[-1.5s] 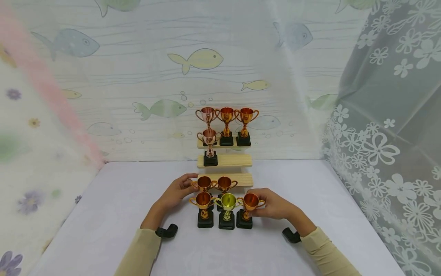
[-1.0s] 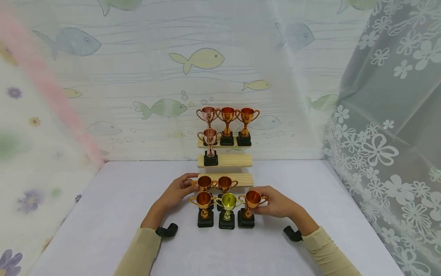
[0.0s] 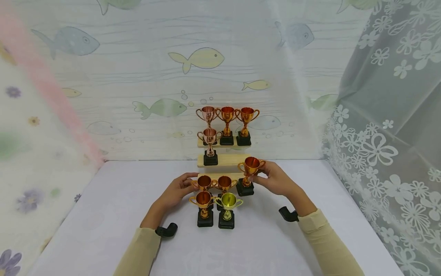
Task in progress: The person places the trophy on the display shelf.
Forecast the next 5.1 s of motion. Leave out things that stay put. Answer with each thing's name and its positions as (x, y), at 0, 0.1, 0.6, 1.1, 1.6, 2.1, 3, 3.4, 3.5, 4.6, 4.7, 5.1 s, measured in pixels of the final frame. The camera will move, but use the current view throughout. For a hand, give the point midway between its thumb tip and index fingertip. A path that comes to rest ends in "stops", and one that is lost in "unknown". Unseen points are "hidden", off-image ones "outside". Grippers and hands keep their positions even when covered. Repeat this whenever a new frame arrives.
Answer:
copper trophy with black base: (249, 176) (247, 172) (242, 156) (236, 151) (231, 149) stops
right hand: (245, 175) (244, 172) (239, 156) (233, 152) (228, 150) (226, 148) (233, 150) (237, 161) (237, 163) (222, 194) stops

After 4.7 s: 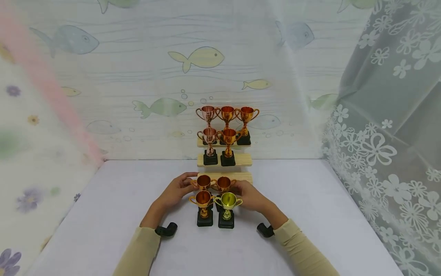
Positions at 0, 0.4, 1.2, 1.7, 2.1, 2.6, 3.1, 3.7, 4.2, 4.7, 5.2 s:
copper trophy with black base: (223, 190) (224, 191) (225, 190) (232, 183) (241, 174) (250, 161) (249, 151) (246, 148) stops
right hand: (221, 194) (221, 193) (223, 192) (230, 184) (238, 174) (246, 161) (246, 152) (243, 150) (243, 149) (245, 148) (246, 159)

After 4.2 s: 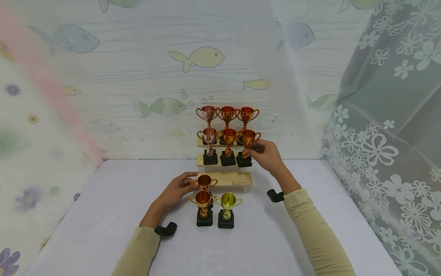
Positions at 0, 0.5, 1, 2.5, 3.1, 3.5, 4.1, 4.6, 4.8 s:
yellow-gold trophy with black base: (227, 209) (227, 209) (227, 209) (228, 209) (233, 199) (236, 192) (241, 181) (246, 173) (247, 171)
right hand: (244, 150) (245, 148) (247, 159) (224, 210) (229, 199) (233, 193) (238, 180) (242, 172) (242, 171)

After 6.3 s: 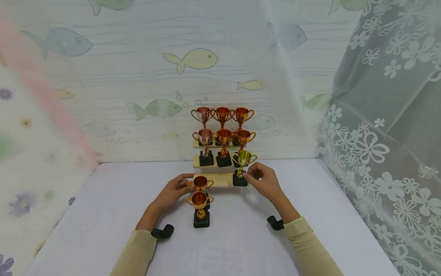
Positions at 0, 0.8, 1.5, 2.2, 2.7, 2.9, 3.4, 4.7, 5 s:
copper trophy with black base: (201, 190) (201, 190) (201, 190) (201, 190) (203, 189) (204, 189) (211, 182) (218, 172) (219, 170)
right hand: (244, 175) (222, 189) (204, 189) (201, 190) (202, 190) (202, 189) (207, 180) (215, 169) (217, 170)

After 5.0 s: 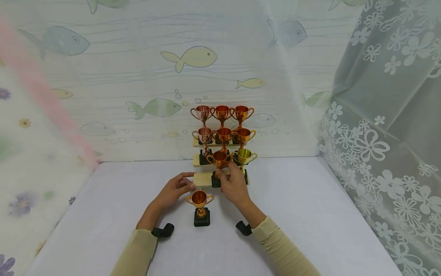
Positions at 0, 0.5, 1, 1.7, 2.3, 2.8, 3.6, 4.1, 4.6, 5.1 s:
orange-gold trophy with black base: (201, 208) (201, 208) (201, 208) (201, 208) (201, 208) (200, 208) (199, 207) (201, 197) (202, 185) (201, 178)
right hand: (216, 168) (218, 166) (218, 166) (222, 175) (208, 200) (197, 208) (195, 206) (198, 194) (199, 185) (198, 178)

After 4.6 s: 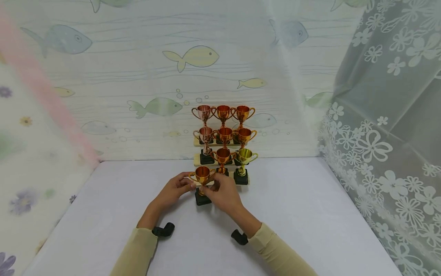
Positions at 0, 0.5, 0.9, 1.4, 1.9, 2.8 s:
orange-gold trophy with black base: (203, 186) (202, 178) (202, 174) (202, 170) stops
right hand: (200, 185) (199, 178) (199, 174) (200, 170) (199, 168) (205, 175)

